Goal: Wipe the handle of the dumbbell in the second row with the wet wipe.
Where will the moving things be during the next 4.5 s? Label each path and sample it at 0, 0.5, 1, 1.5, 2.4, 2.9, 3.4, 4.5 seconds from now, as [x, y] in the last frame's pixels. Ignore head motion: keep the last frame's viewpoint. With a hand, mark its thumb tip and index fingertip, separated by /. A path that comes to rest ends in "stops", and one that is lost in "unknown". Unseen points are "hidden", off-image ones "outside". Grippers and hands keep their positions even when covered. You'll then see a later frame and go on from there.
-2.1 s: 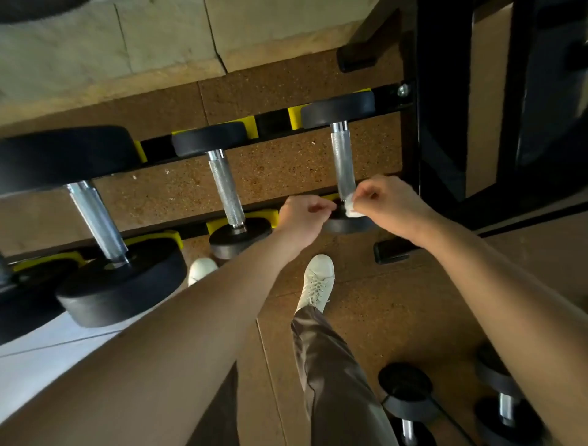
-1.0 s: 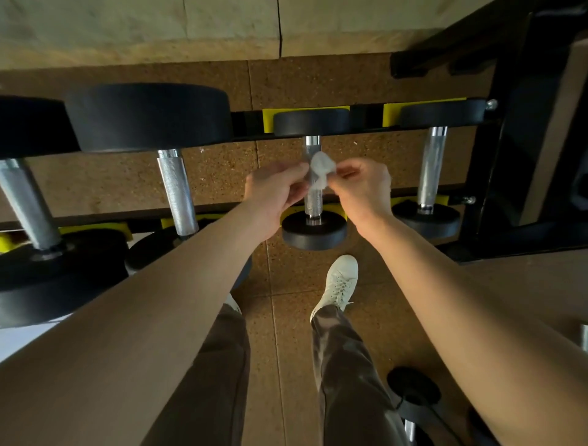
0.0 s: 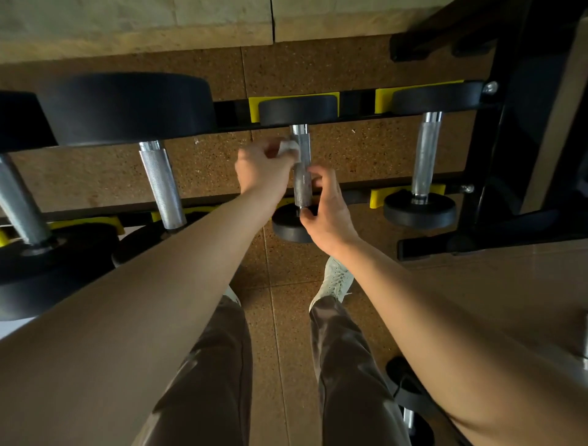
white wet wipe: [289, 148] [297, 188] [301, 148] [296, 129] [317, 140] [302, 171] [283, 203] [318, 161]
left hand: [291, 147]/[284, 140] [304, 196]/[296, 196] [278, 141]/[266, 141] [256, 129]/[251, 130] [268, 151]/[268, 155] [257, 164]/[255, 163] [239, 186]/[240, 186] [312, 202]/[309, 192]
right hand: [302, 214]/[307, 172] [297, 205]/[306, 167] [323, 141]/[332, 132] [320, 136]/[330, 127] [348, 132]/[349, 135] [331, 172]/[340, 165] [315, 212]/[317, 200] [334, 145]/[329, 148]

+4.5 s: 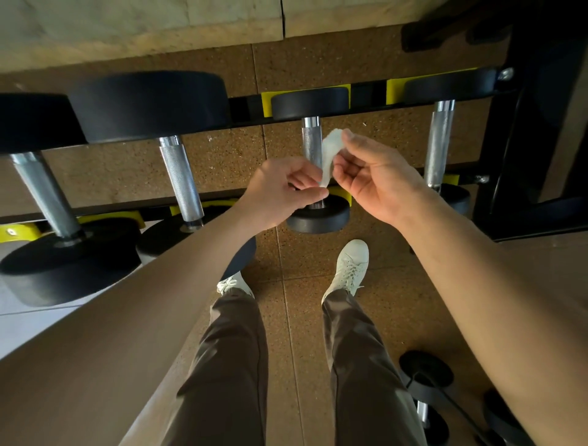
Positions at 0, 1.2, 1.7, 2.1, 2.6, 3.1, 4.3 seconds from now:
white wet wipe: [330, 152] [291, 161] [281, 184] [333, 167] [329, 140] [293, 127] [322, 195]
left hand: [324, 192]/[322, 183] [264, 158]/[265, 150] [297, 173]/[297, 156] [292, 182]/[291, 169] [300, 148]/[300, 126] [281, 127]/[277, 132] [277, 197]/[273, 200]
right hand: [345, 135]/[341, 139] [331, 176]/[324, 153] [291, 167]/[291, 170] [356, 150]/[355, 156] [325, 138]/[323, 130] [323, 130]/[322, 122] [342, 188]/[339, 187]

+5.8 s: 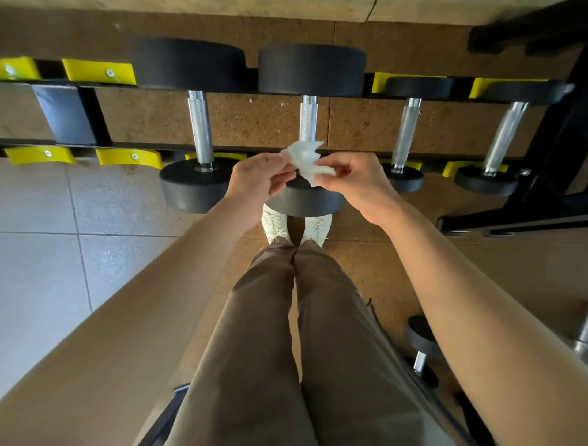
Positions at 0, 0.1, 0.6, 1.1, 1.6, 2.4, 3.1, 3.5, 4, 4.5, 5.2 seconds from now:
white wet wipe: [306, 160] [303, 163] [297, 165] [310, 144] [323, 130] [295, 136] [298, 120] [302, 146] [308, 123] [320, 106] [302, 128]
left hand: [286, 155]/[291, 160] [275, 152]/[282, 158] [281, 154]/[278, 148] [298, 144]/[290, 145] [284, 134]/[290, 129] [289, 141]/[289, 120] [295, 124]/[292, 117] [304, 147]/[304, 149] [302, 111]/[295, 121] [306, 106]/[298, 109] [284, 131]/[284, 134]
right hand: [314, 181]/[312, 166] [309, 174]/[313, 175] [309, 181]/[301, 158] [312, 150]/[311, 142] [330, 137]/[331, 124] [298, 140]/[290, 131] [304, 148]/[314, 129] [303, 147]/[315, 127] [321, 130]/[319, 127] [339, 111]/[339, 106] [321, 123]/[321, 121]

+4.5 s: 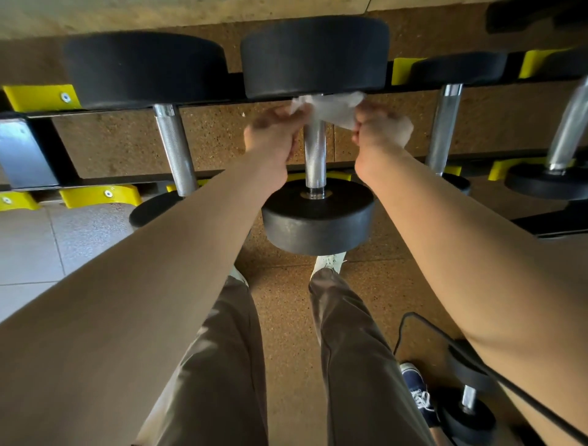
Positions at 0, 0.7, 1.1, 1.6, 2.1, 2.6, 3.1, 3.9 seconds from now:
white wet wipe: [329, 108] [307, 139] [310, 158] [301, 187] [322, 181] [384, 117] [334, 120] [290, 112]
left hand: [311, 110]/[301, 114] [284, 145]/[285, 148] [284, 156]/[282, 155] [280, 182]/[277, 174] [308, 178]/[303, 175] [297, 136]/[299, 124] [298, 120]/[306, 118] [279, 108]/[276, 113]
right hand: [355, 112]/[355, 106] [333, 129]/[333, 128] [338, 153]/[339, 149] [327, 189]/[330, 187] [331, 178]/[328, 166] [383, 126]/[384, 114] [331, 121]/[323, 103] [324, 115]/[331, 103]

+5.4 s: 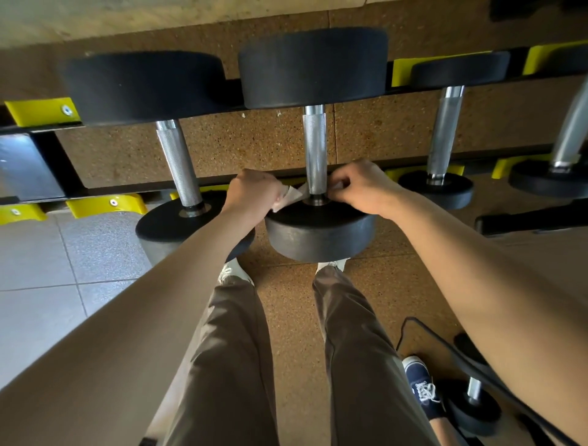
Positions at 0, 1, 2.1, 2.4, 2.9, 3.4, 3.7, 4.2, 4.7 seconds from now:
white wet wipe: [291, 195] [288, 188] [179, 167] [166, 147] [172, 153] [153, 170] [150, 150] [166, 153] [187, 177]
left hand: [268, 191]/[271, 196] [269, 182]/[286, 187] [173, 175]/[170, 168] [156, 149]/[144, 144] [159, 161]/[152, 161] [164, 192]/[161, 179] [159, 158]/[144, 146] [165, 170]/[168, 158] [183, 172]/[186, 179]
right hand: [328, 194]/[325, 188] [291, 213]/[281, 183] [187, 167]/[179, 150] [177, 148]/[176, 140] [182, 144]/[187, 136] [158, 167]/[156, 158] [181, 168]/[186, 155] [186, 173]/[189, 162] [188, 193]/[183, 170]

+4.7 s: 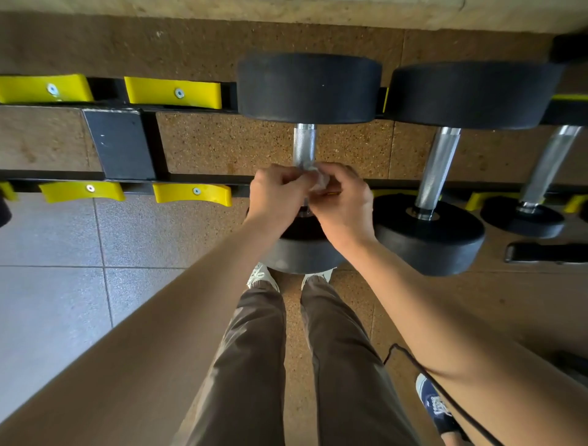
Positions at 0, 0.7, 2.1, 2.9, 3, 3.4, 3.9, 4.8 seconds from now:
white wet wipe: [317, 178] [321, 186] [316, 147] [289, 205] [303, 206] [288, 199] [321, 182] [287, 129]
left hand: [317, 173]/[318, 180] [315, 186]/[310, 176] [285, 154]/[283, 159] [258, 195]/[255, 190] [274, 198]/[274, 195] [260, 189]/[258, 186] [316, 170]/[320, 175] [279, 130]/[272, 130]
right hand: [311, 193]/[311, 171] [313, 196]/[322, 189] [340, 140]/[346, 146] [309, 207]/[317, 200] [324, 202]/[333, 196] [319, 196]/[324, 194] [312, 196]/[313, 161] [314, 135]/[316, 126]

